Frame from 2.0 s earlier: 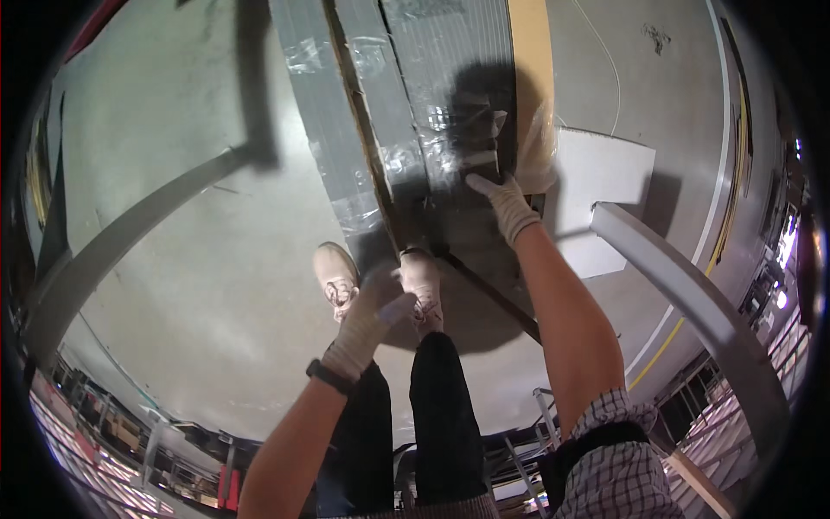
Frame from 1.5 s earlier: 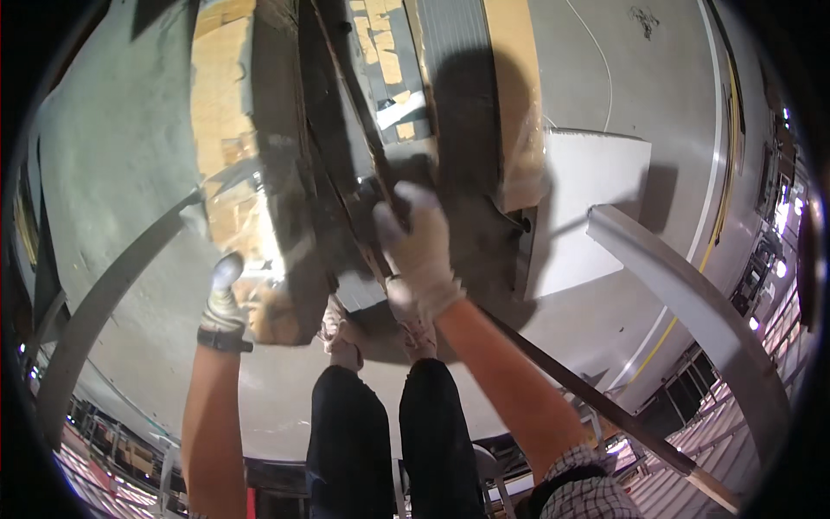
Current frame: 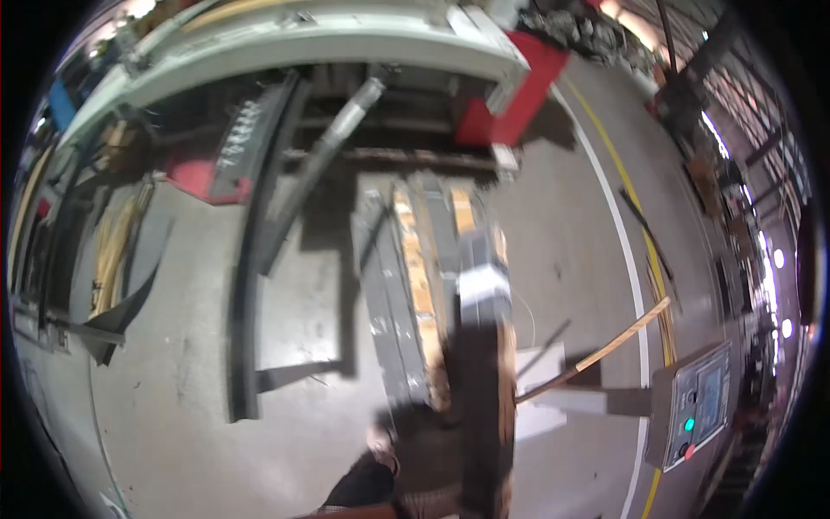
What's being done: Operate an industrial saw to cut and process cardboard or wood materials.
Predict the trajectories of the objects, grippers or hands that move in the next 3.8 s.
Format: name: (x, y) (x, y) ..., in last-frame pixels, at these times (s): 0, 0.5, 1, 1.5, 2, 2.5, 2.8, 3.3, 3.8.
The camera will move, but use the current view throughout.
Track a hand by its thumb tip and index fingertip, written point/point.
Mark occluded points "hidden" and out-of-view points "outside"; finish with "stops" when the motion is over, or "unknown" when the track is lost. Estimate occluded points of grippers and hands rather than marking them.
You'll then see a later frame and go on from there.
taped bundle of gray strips: (485, 340) (79, 388) hidden (98, 66) (124, 91) (126, 101) stops
left hand: (487, 506)/(492, 483) outside/(174, 512) (122, 481)/(115, 465) (45, 384)/(48, 379) (32, 330)/(36, 326) (30, 299)/(36, 292) (32, 264)/(33, 246) (43, 257)/(41, 240) (40, 252)/(41, 242)

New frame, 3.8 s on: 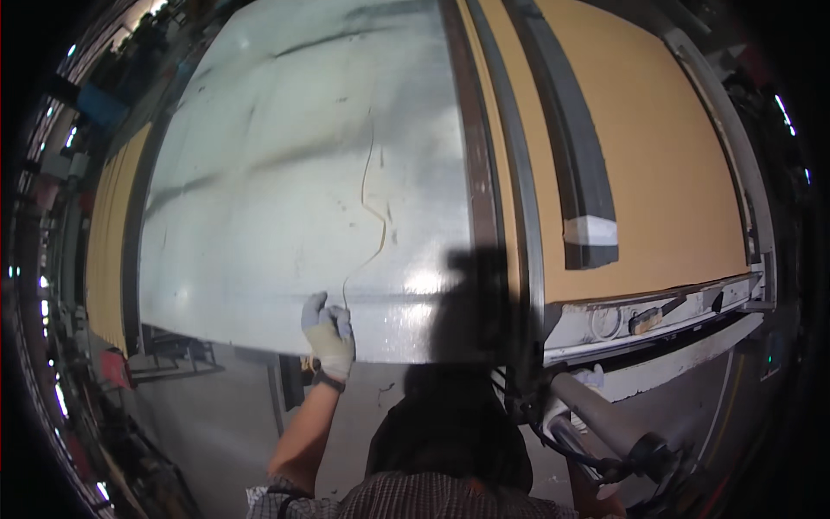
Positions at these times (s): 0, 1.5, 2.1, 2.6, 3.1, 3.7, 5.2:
brown square metal tube: (480, 162) (480, 162) (416, 156) (429, 134) stops
bunch of tan offcut strips: (502, 156) (502, 156) (502, 156) (502, 156) (502, 156) (502, 156) (487, 133)
left hand: (329, 314)/(326, 297) (470, 342)/(458, 314) (395, 271)/(383, 260) (411, 291)/(406, 288) (409, 291)/(402, 282) (454, 297)/(456, 288) (519, 176)/(511, 182)
right hand: (554, 387)/(564, 369) (585, 354)/(586, 342) (557, 368)/(563, 357) (574, 371)/(582, 358) (567, 376)/(572, 367) (562, 385)/(567, 382) (553, 385)/(558, 384)

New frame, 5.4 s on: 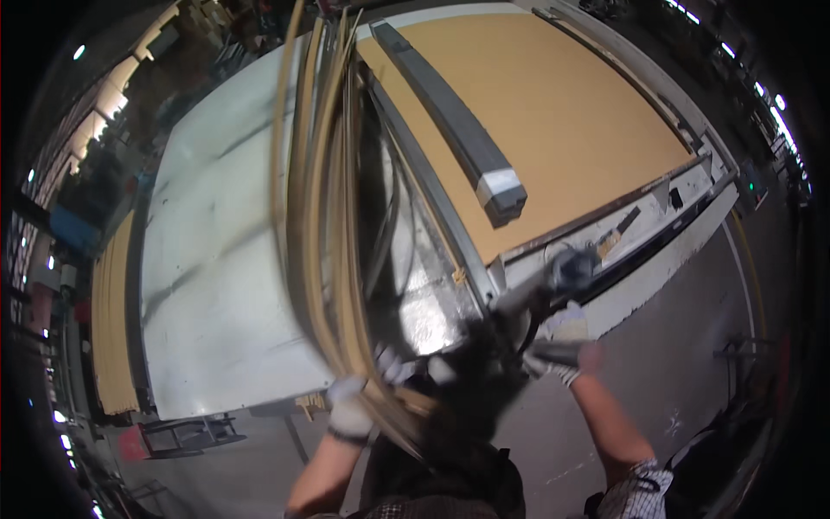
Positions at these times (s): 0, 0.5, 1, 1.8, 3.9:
brown square metal tube: (370, 172) (370, 172) (370, 172) (401, 156) hidden
bunch of tan offcut strips: (327, 234) (224, 330) (218, 285) (218, 285) hidden
thin dark offcut strip: hidden (410, 180) (418, 172) (267, 204) hidden
left hand: (369, 365)/(376, 330) (262, 398)/(260, 394) (373, 315)/(358, 278) (449, 280)/(430, 253) outside
right hand: (553, 334)/(561, 333) (413, 429)/(403, 414) (440, 242)/(452, 226) (302, 390)/(300, 390) outside

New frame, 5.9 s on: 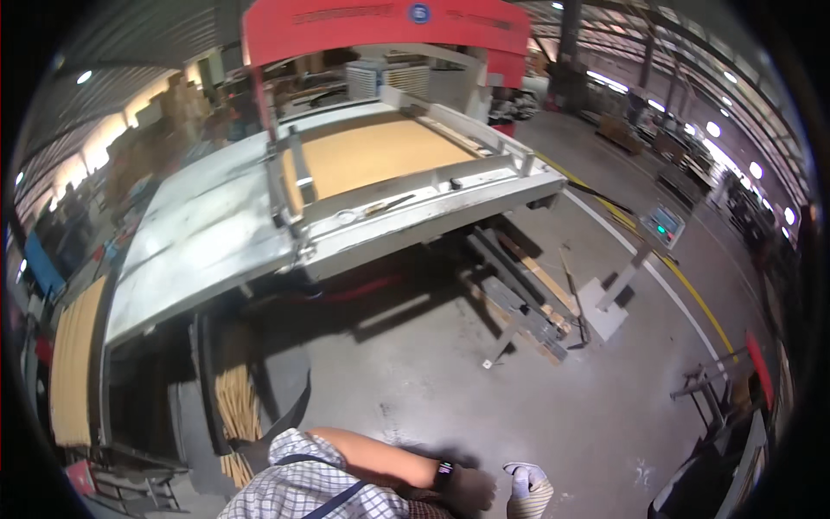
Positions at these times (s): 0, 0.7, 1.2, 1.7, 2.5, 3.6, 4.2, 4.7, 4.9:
red-topped metal bench: (757, 370) (757, 370) (757, 370) (757, 370) (763, 360) (708, 310) hidden hidden hidden
roll of tape: hidden hidden (795, 335) (795, 335) (795, 335) (795, 335) (791, 356) hidden hidden
left hand: (465, 501)/(464, 494) (630, 447)/(630, 449) (607, 370)/(608, 363) (724, 354)/(723, 356) (765, 358)/(760, 354) (716, 290)/(713, 291) (765, 300)/(766, 298) (780, 332)/(784, 335) (778, 332)/(783, 335)
right hand: (508, 474)/(511, 465) (612, 507)/(605, 516) (710, 425)/(710, 427) (744, 405)/(740, 411) (768, 391)/(766, 394) (773, 317)/(770, 319) (791, 351)/(790, 355) (794, 336)/(795, 338) (792, 333)/(793, 336)

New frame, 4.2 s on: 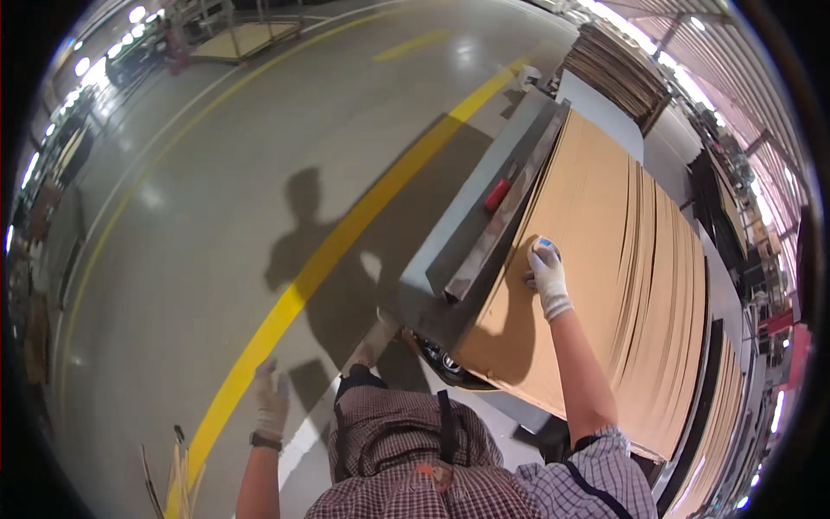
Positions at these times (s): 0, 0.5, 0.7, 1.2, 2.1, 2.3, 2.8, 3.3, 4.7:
roll of tape: (543, 253) (563, 275) stops
red-handled knife: (499, 191) (499, 191) (499, 191) (469, 177) (501, 368) (489, 379) (461, 379) (456, 373) (550, 512)
left hand: (285, 381)/(273, 364) (436, 312)/(445, 262) (436, 334)/(446, 281) (439, 331)/(442, 288) (477, 299)/(506, 263) (469, 300)/(506, 259) (462, 293)/(504, 254) (478, 293)/(496, 279) (566, 391)/(599, 368)
right hand: (530, 254)/(531, 248) (518, 256)/(529, 245) (464, 204)/(479, 194) (464, 198)/(474, 180) (490, 404)/(503, 388) (473, 413)/(498, 393) (443, 413)/(470, 396) (435, 409)/(463, 392) outside

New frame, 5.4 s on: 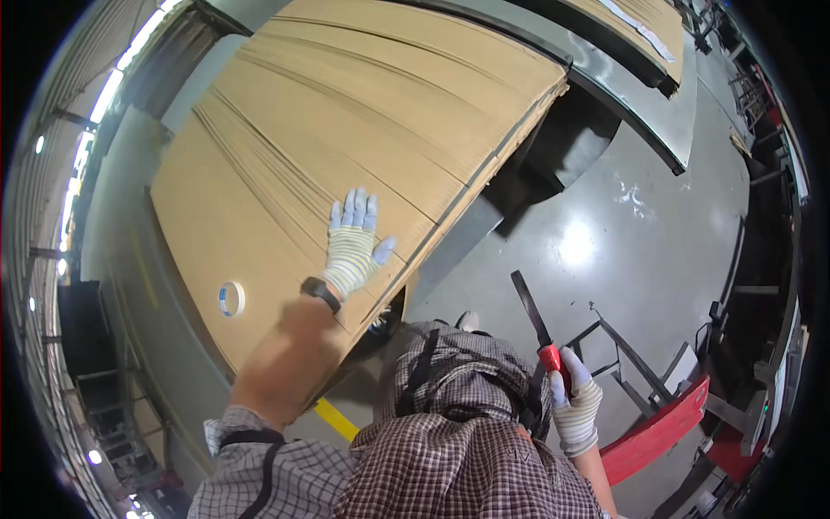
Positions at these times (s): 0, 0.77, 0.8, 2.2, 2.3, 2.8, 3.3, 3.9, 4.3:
red-handled knife: (545, 340) (381, 249) (381, 252) (469, 228) (479, 223) (549, 194) (579, 192) (603, 183) (617, 177)
left hand: (385, 236)/(368, 192) (318, 205)/(288, 173) (319, 213)/(293, 181) (330, 188)/(301, 161) (334, 175)/(307, 146) (427, 115)/(400, 80) (464, 108)/(447, 69) (492, 94)/(480, 51) (516, 111)/(512, 81)
right hand: (554, 370)/(565, 348) (402, 297)/(405, 285) (402, 293)/(405, 282) (492, 270)/(485, 262) (496, 265)/(489, 257) (553, 238)/(547, 234) (582, 224)/(577, 222) (609, 211)/(606, 211) (627, 202)/(626, 202)

